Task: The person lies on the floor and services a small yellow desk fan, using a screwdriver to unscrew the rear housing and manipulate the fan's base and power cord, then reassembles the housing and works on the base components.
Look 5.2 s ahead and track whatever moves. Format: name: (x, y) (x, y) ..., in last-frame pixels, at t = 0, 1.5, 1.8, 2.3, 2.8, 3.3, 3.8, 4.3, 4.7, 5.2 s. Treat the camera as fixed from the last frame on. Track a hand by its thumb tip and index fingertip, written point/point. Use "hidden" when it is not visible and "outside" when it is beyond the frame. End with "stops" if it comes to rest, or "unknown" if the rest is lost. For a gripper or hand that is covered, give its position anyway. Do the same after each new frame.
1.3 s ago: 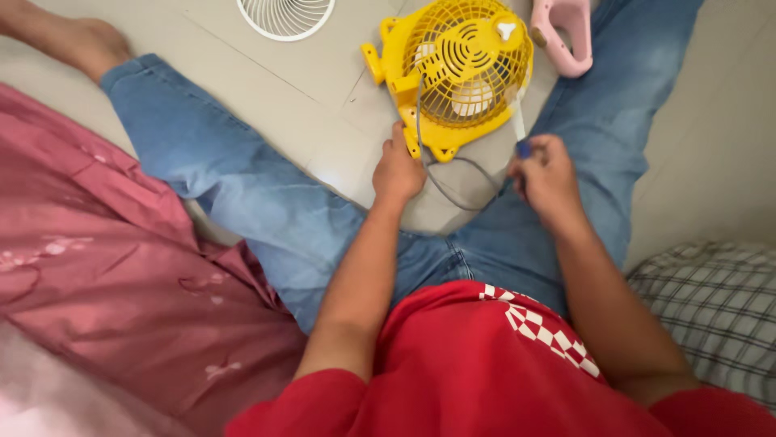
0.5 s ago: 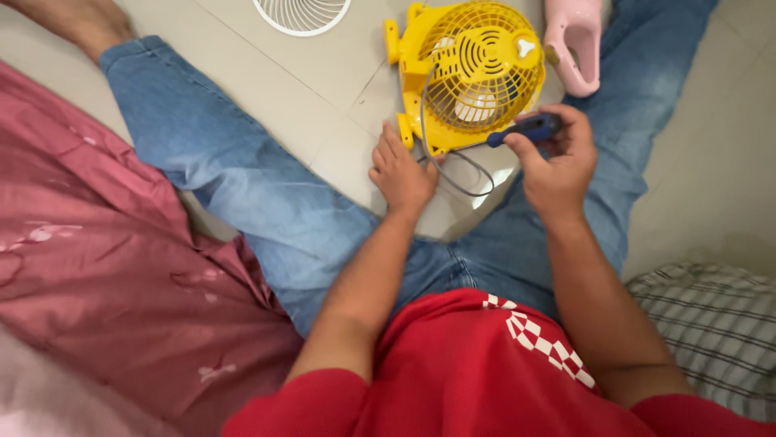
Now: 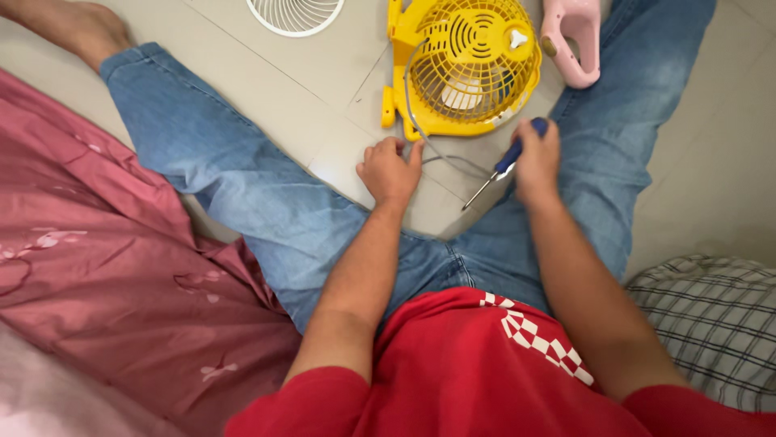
blue-handled screwdriver: (504, 164) (537, 127) (556, 107) (539, 134) (565, 138) (472, 157) (473, 130) (465, 124) (460, 125) (448, 121)
pink handheld appliance: (572, 34) (573, 16) (575, 0) stops
left hand: (421, 145)/(400, 144) (412, 137)/(401, 125) (413, 139)/(401, 126) (414, 144)/(404, 136) (427, 152)/(411, 135) (437, 220)/(433, 219) (429, 153)/(410, 137) (430, 149)/(415, 127) (431, 147)/(420, 132) (431, 147)/(424, 139)
right hand: (521, 120)/(524, 123) (563, 80)/(585, 78) (571, 59)/(609, 41) (527, 103)/(538, 84) (575, 129)/(591, 103) (475, 141)/(482, 129) (473, 122)/(486, 114) (454, 118)/(469, 106) (441, 129)/(465, 95) (433, 133)/(464, 112)

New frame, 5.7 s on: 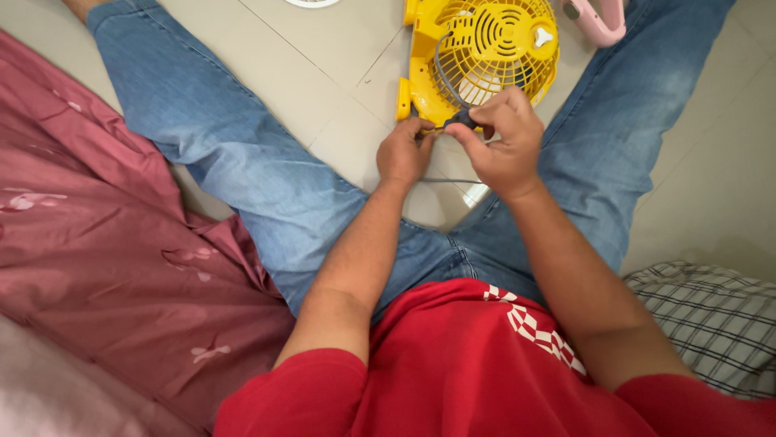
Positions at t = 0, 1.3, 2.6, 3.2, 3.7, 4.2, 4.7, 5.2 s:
left hand: (435, 136)/(429, 127) (436, 139)/(431, 131) (462, 135)/(452, 107) (457, 134)/(456, 113) (460, 135)/(469, 110) (459, 133)/(456, 101) (449, 132)/(446, 112) (444, 129)/(445, 106)
right hand: (446, 129)/(474, 116) (452, 122)/(470, 108) (453, 126)/(480, 108) (463, 130)/(490, 103) (484, 125)/(476, 97) (461, 131)/(473, 101) (454, 126)/(476, 105) (455, 129)/(481, 89)

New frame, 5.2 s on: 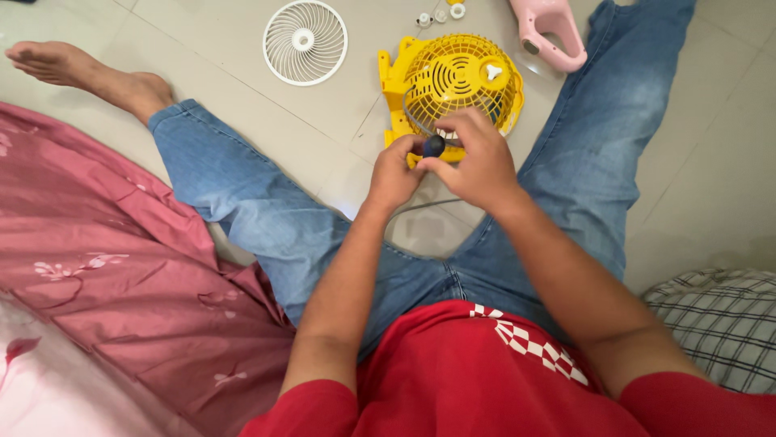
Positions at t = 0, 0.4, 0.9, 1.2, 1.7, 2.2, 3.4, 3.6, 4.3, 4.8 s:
blue-handled screwdriver: (432, 147) (440, 151) (499, 169) (495, 168) (492, 172) (492, 171) (501, 171) (526, 178) (523, 182) (523, 187)
left hand: (428, 164)/(425, 144) (410, 172)/(406, 155) (424, 174)/(425, 159) (424, 174)/(425, 170) (425, 180)/(423, 166) (426, 172)/(418, 171) (391, 168)/(368, 156) (401, 167)/(382, 152) (415, 173)/(390, 159) (420, 177)/(398, 147)
right hand: (424, 164)/(439, 127) (451, 159)/(445, 133) (541, 142)/(541, 131) (534, 139)/(531, 130) (530, 140)/(527, 131) (530, 139)/(526, 131) (536, 137)/(531, 128) (544, 138)/(531, 132) (533, 136)/(523, 138) (528, 139)/(520, 145)

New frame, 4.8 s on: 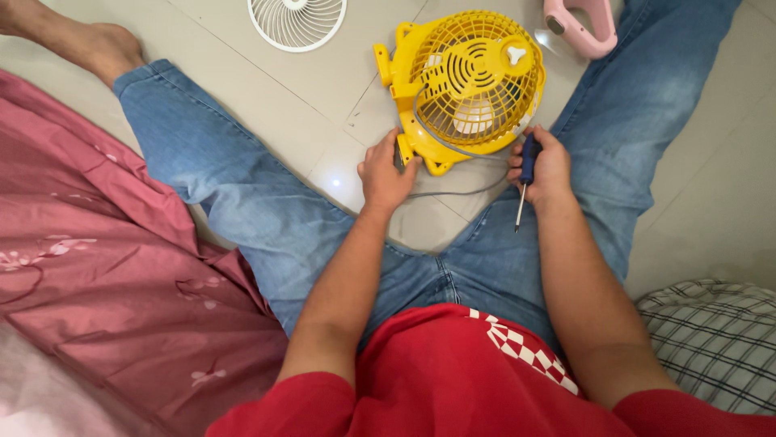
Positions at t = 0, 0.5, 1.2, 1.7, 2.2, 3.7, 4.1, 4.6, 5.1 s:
yellow desk fan: (468, 87) (467, 87) (465, 85) (465, 85) (465, 85) (472, 93) (463, 101) stops
blue-handled screwdriver: (526, 178) (525, 179) (522, 178) (522, 178) (521, 177) (522, 176) (521, 175) (564, 169) (491, 157)
left hand: (418, 163)/(396, 129) (420, 165)/(397, 128) (418, 165)/(395, 127) (418, 163)/(395, 125) (418, 163)/(394, 126) (447, 161)/(435, 119) (451, 181)/(446, 149) (452, 179)/(456, 156) (450, 173)/(459, 150)
right hand: (537, 128)/(529, 133) (535, 126)/(528, 133) (531, 126)/(524, 132) (530, 124)/(523, 131) (530, 124)/(522, 131) (530, 125)/(528, 127) (531, 123)/(526, 120) (572, 152)/(597, 133) (493, 159)/(515, 139)

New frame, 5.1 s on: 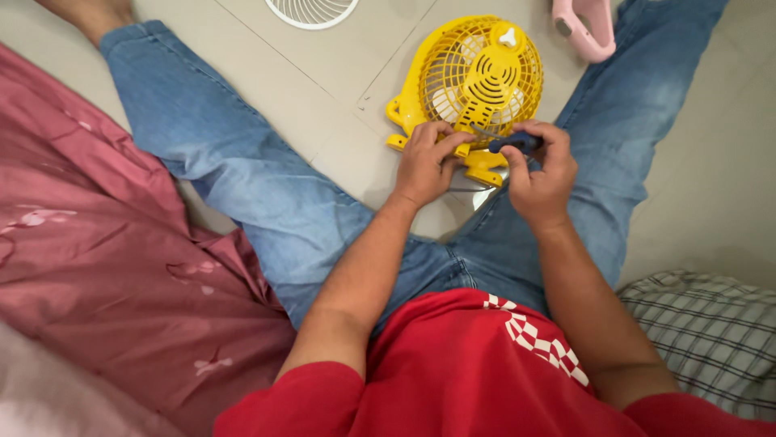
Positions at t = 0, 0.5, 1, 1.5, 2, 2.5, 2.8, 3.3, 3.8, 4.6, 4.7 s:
blue-handled screwdriver: (504, 144) (489, 149) (494, 142) (495, 139) (493, 141) (492, 139) (489, 146) (495, 139) (489, 143) (487, 137) (486, 137)
left hand: (458, 161)/(471, 137) (458, 159)/(471, 137) (456, 157)/(470, 134) (456, 158)/(471, 134) (466, 158)/(471, 134) (465, 157)/(471, 132) (474, 158)/(485, 109) (486, 153)/(486, 131) (484, 158)/(488, 132) (481, 155)/(478, 130) (482, 159)/(484, 126)
right hand: (506, 147)/(530, 127) (481, 159)/(498, 133) (477, 146)/(514, 142) (477, 138)/(514, 140) (483, 145)/(507, 135) (480, 145)/(505, 134) (496, 148)/(494, 134) (483, 146)/(512, 135) (485, 156)/(514, 132) (479, 146)/(510, 134) (485, 145)/(502, 128)

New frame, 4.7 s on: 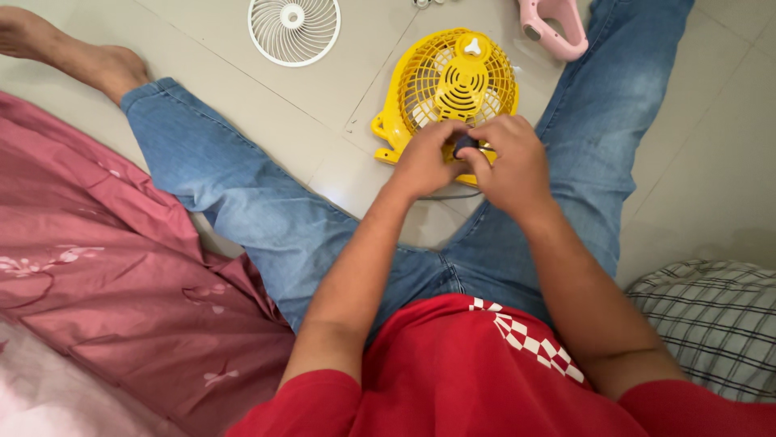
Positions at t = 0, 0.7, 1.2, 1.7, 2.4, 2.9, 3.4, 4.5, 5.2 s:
blue-handled screwdriver: (464, 146) (462, 151) (467, 146) (469, 145) (472, 150) (473, 150) (472, 150) (462, 152) (521, 141)
left hand: (467, 166)/(464, 135) (460, 164)/(469, 145) (467, 166)/(468, 138) (468, 159)/(460, 140) (463, 164)/(472, 137) (467, 164)/(465, 143) (426, 180)/(415, 143) (454, 168)/(403, 128) (449, 173)/(403, 131)
right hand: (462, 153)/(475, 136) (472, 162)/(459, 150) (464, 153)/(474, 135) (460, 157)/(486, 141) (469, 157)/(474, 135) (457, 163)/(477, 135) (468, 165)/(476, 130) (464, 158)/(461, 141) (564, 121)/(578, 96)

